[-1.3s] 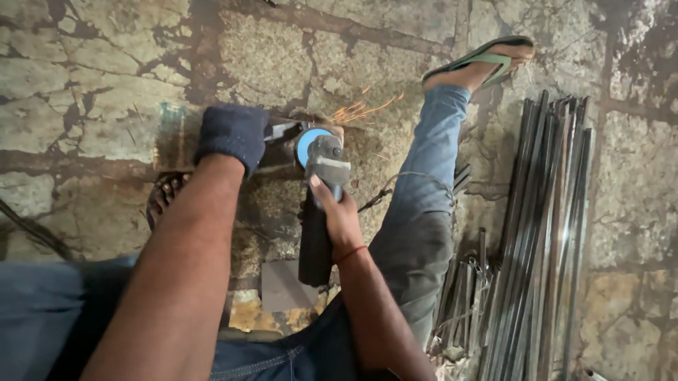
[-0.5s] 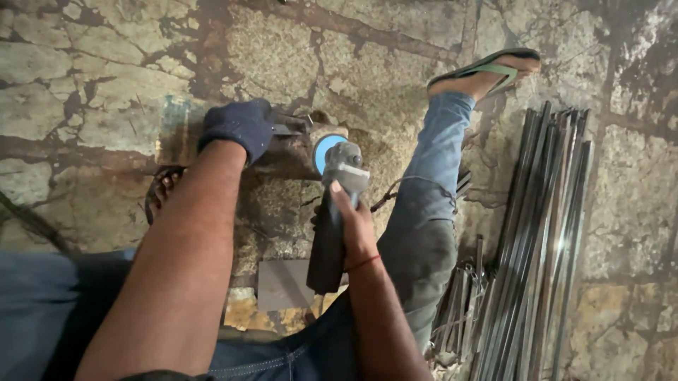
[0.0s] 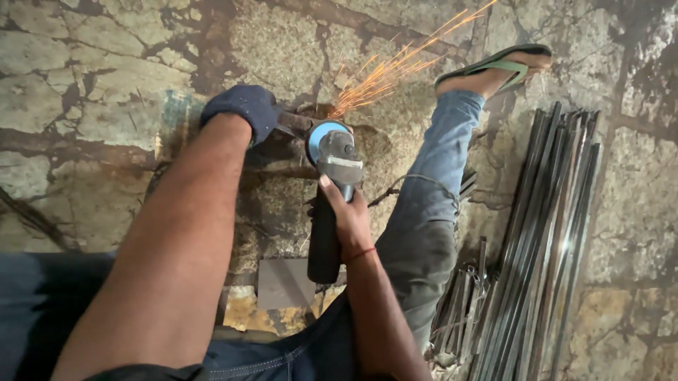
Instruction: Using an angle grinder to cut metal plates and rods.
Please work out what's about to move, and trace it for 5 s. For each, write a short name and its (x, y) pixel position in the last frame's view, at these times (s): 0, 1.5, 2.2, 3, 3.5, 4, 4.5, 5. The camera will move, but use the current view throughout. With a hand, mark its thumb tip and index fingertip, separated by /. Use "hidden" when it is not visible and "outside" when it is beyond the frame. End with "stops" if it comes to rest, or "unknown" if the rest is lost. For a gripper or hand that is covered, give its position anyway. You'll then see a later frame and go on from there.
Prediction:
angle grinder with blue disc: (332, 197) (327, 201) (337, 217) (340, 212) (342, 211) (342, 207) (357, 211) (347, 207)
bent flat metal strip: (284, 125) (288, 128) (286, 130) (289, 134) (294, 137) (293, 136) (284, 135) (325, 135)
left hand: (282, 108)/(271, 107) (285, 110)/(277, 107) (272, 117)/(268, 113) (277, 124)/(266, 121) (279, 121)/(267, 84) (280, 123)/(266, 88) (262, 127)/(261, 119) (314, 114)/(310, 111)
right hand: (325, 180)/(323, 184) (321, 179)/(319, 183) (356, 189)/(327, 203) (354, 183)/(330, 200) (353, 183)/(333, 191) (347, 180)/(332, 192) (356, 186)/(347, 191) (335, 190)/(340, 192)

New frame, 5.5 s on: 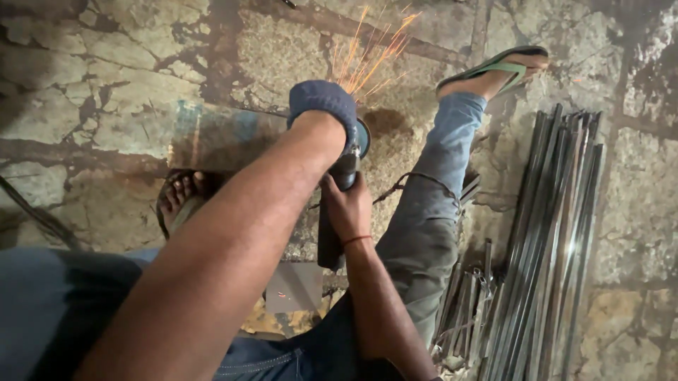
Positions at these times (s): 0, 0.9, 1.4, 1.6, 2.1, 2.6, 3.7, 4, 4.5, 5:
angle grinder with blue disc: (339, 190) (369, 209) (373, 207) (369, 205) (362, 205) (358, 210) (336, 192) (340, 191) stops
bent flat metal strip: (317, 136) (296, 134) (227, 115) (251, 117) (283, 127) (293, 132) (315, 129) (319, 130) stops
left hand: (342, 133)/(337, 118) (287, 150)/(271, 141) (270, 123)/(257, 128) (270, 117)/(256, 125) (267, 128)/(258, 124) (275, 116)/(270, 116) (298, 112)/(296, 115) (299, 114)/(297, 117) stops
right hand: (325, 177)/(340, 177) (368, 187)/(368, 186) (372, 182)/(369, 183) (366, 181)/(366, 184) (357, 186)/(358, 185) (356, 185)/(353, 187) (339, 162)/(332, 174) (333, 164)/(334, 173) (340, 158)/(339, 167) (363, 158)/(337, 173)

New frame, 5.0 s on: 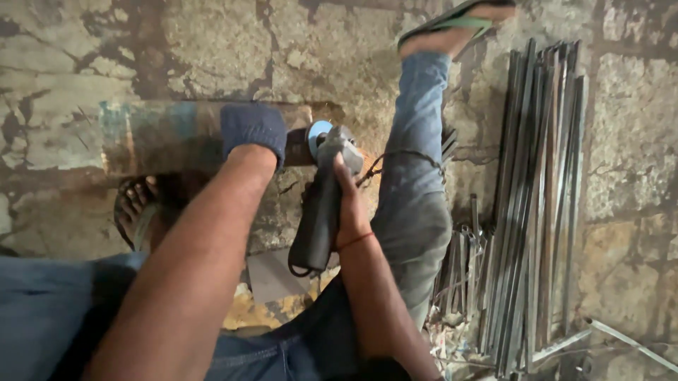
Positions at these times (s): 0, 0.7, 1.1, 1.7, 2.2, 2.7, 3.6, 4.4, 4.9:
angle grinder with blue disc: (325, 194) (336, 202) (332, 202) (323, 193) (327, 192) (330, 184) (322, 190) (301, 181) (291, 188)
bent flat metal strip: (295, 135) (290, 124) (280, 129) (281, 135) (282, 135) (285, 139) (267, 143) (264, 148) (256, 135)
left hand: (273, 123)/(272, 125) (262, 117)/(258, 122) (267, 129)/(252, 126) (258, 135)/(254, 132) (257, 134)/(255, 134) (259, 135)/(256, 133) (262, 134)/(241, 119) (250, 138)/(247, 134) (253, 136)/(250, 129)
right hand: (341, 160)/(318, 178) (351, 168)/(331, 183) (348, 165)/(327, 182) (343, 159)/(317, 177) (330, 163)/(322, 175) (325, 159)/(323, 163) (306, 169)/(316, 176) (277, 163)/(297, 161) (268, 173)/(277, 177)

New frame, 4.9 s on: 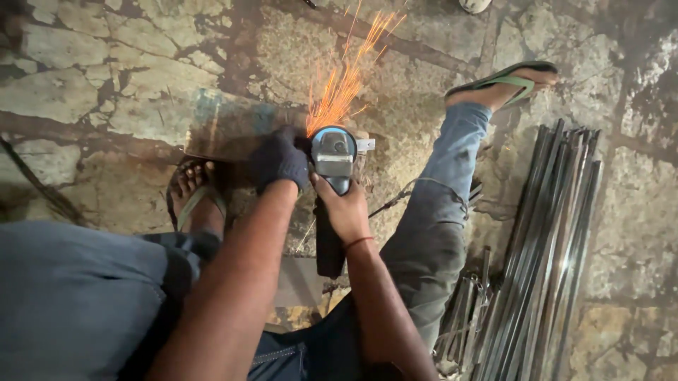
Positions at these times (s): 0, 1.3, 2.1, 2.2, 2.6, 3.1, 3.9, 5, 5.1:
angle grinder with blue disc: (333, 197) (337, 208) (360, 210) (359, 207) (344, 201) (358, 196) (353, 198) (366, 204) (365, 206)
bent flat metal strip: (308, 143) (310, 144) (322, 156) (323, 152) (318, 144) (321, 139) (319, 141) (313, 141) (311, 144)
left hand: (306, 143)/(304, 137) (313, 141)/(291, 141) (316, 140)/(301, 135) (313, 136)/(297, 133) (317, 135)/(297, 136) (310, 141)/(295, 137) (310, 138)/(295, 137) (284, 133)/(287, 128) (283, 135)/(288, 126)
right hand: (317, 178)/(320, 184) (324, 185)/(336, 195) (356, 187)/(360, 194) (354, 186)/(355, 192) (332, 181)/(349, 184) (353, 174)/(352, 182) (366, 171)/(353, 179) (372, 182)/(368, 180) (370, 182)/(366, 180)

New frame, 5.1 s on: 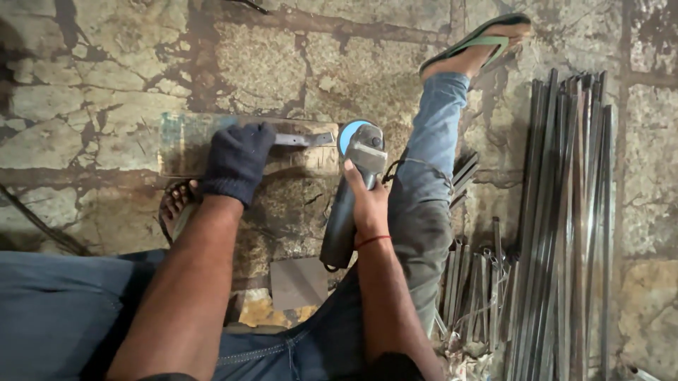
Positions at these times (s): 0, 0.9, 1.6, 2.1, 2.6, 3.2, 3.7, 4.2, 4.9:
angle grinder with blue disc: (352, 190) (328, 185) (329, 182) (364, 190) (361, 186) (329, 196) (324, 195) stops
bent flat metal strip: (288, 139) (290, 140) (289, 142) (302, 137) (261, 96) (249, 126) (258, 127) stops
left hand: (258, 135)/(261, 125) (269, 136)/(269, 138) (270, 138)/(272, 141) (294, 141)/(280, 123) (278, 113)/(272, 116) (244, 121)/(251, 131) (251, 125)/(245, 134) (250, 128)/(245, 139) (254, 128)/(250, 139)
right hand: (349, 165)/(350, 165) (317, 163)/(319, 169) (315, 166)/(322, 169) (361, 162)/(361, 166) (359, 163)/(360, 163) (324, 175)/(321, 177) (326, 170)/(316, 177) (318, 174)/(315, 181) (312, 180)/(313, 185)

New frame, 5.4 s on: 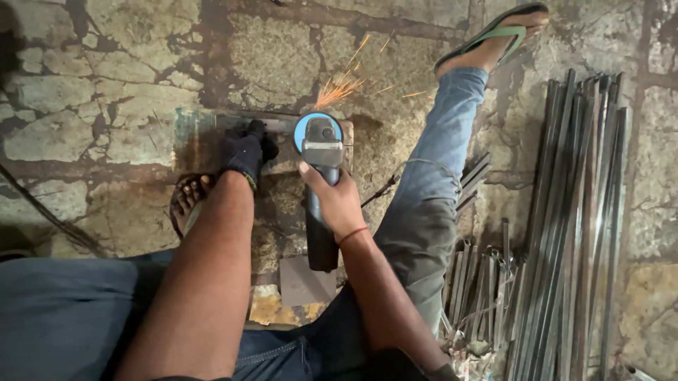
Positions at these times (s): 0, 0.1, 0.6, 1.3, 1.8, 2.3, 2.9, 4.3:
angle grinder with blue disc: (321, 185) (322, 189) (335, 191) (336, 179) (346, 180) (354, 181) (351, 181) (340, 184)
bent flat metal strip: (265, 124) (264, 124) (262, 121) (267, 119) (252, 107) (257, 120) (267, 114) (263, 119)
left hand: (258, 119)/(261, 130) (258, 120)/(260, 131) (254, 117)/(255, 123) (261, 116)/(260, 124) (249, 105)/(244, 107) (236, 94)/(252, 97) (253, 86)/(266, 88) (247, 119)/(245, 120)
right hand: (306, 169)/(312, 171) (306, 170)/(314, 169) (329, 166)/(328, 171) (326, 159)/(326, 161) (338, 163)/(344, 166) (352, 161)/(350, 165) (351, 161)/(352, 157) (345, 157)/(340, 164)

